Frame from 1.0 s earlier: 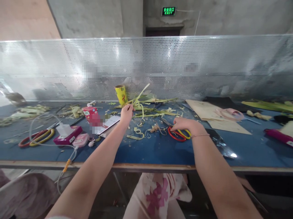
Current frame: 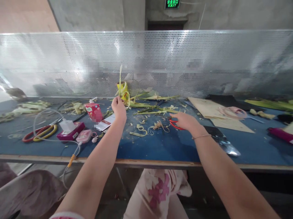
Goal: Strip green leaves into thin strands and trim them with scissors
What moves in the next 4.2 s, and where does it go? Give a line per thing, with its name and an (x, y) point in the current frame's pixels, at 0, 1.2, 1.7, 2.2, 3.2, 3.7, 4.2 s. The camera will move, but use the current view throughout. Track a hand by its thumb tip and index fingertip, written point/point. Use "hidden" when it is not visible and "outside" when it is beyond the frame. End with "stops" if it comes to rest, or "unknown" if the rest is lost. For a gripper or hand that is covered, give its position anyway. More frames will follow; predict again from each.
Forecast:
bunch of green leaf strands: (121, 93) (128, 95) (128, 93) (129, 93) (130, 91) (128, 92) (130, 92)
scissors with bright red and yellow handles: (175, 123) (193, 123) (191, 123) (198, 132) (222, 153) (229, 168) (241, 180)
left hand: (120, 95)/(123, 101) (125, 97)/(127, 101) (125, 97)/(128, 100) (126, 95)/(128, 100) (126, 94)/(128, 100) stops
right hand: (178, 123)/(170, 115) (196, 124)/(192, 114) (194, 123)/(188, 116) (204, 136)/(192, 126) (235, 160)/(219, 142) (238, 173)/(226, 156) (241, 183)/(224, 159)

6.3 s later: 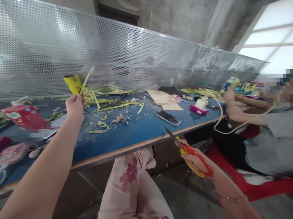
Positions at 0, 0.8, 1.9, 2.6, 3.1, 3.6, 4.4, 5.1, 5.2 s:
bunch of green leaf strands: (84, 92) (84, 92) (85, 94) hidden hidden hidden (108, 106) (109, 105) (109, 104)
scissors with bright red and yellow handles: hidden (182, 152) (179, 137) (138, 115) stops

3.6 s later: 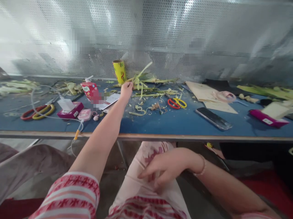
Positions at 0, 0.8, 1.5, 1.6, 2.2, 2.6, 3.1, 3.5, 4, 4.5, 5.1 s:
right hand: (152, 179)/(137, 174) (146, 92)/(145, 93) (147, 90)/(150, 94) (147, 91)/(150, 95) (150, 89)/(150, 91) (153, 87)/(154, 88) (150, 89)/(152, 89) (148, 92)/(150, 91) (148, 93)/(149, 92) (149, 92)/(151, 90) (151, 92)/(152, 91)

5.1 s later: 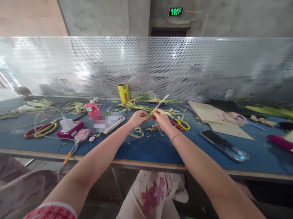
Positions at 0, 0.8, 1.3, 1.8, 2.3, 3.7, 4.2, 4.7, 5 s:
bunch of green leaf strands: (151, 113) (150, 110) (155, 110) (157, 112) (144, 110) (150, 112) (149, 112) stops
left hand: (150, 118)/(148, 117) (150, 116)/(149, 117) (151, 116)/(151, 120) (148, 117)/(150, 117) (142, 111)/(142, 112) (151, 117)/(149, 116) (150, 112)/(147, 115) (147, 112)/(146, 115) (149, 115)/(148, 116)
right hand: (153, 113)/(153, 112) (147, 114)/(146, 115) (149, 112)/(151, 113) (148, 114)/(151, 115) (157, 134)/(164, 132) (150, 115)/(153, 120) (149, 116)/(152, 119) (151, 115)/(148, 117) (150, 115)/(146, 116)

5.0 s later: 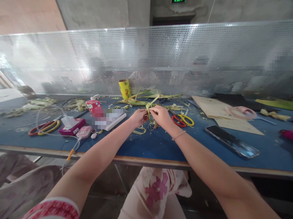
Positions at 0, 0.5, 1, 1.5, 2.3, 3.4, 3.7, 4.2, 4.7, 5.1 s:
bunch of green leaf strands: (149, 108) (142, 109) (147, 104) (149, 105) stops
right hand: (151, 110)/(148, 112) (148, 112)/(145, 112) (148, 112)/(147, 108) (151, 112)/(149, 111) (154, 112)/(154, 113) (153, 108)/(153, 109) (154, 110)/(151, 110) (157, 107)/(151, 100) (155, 110)/(154, 108) (156, 112)/(148, 111)

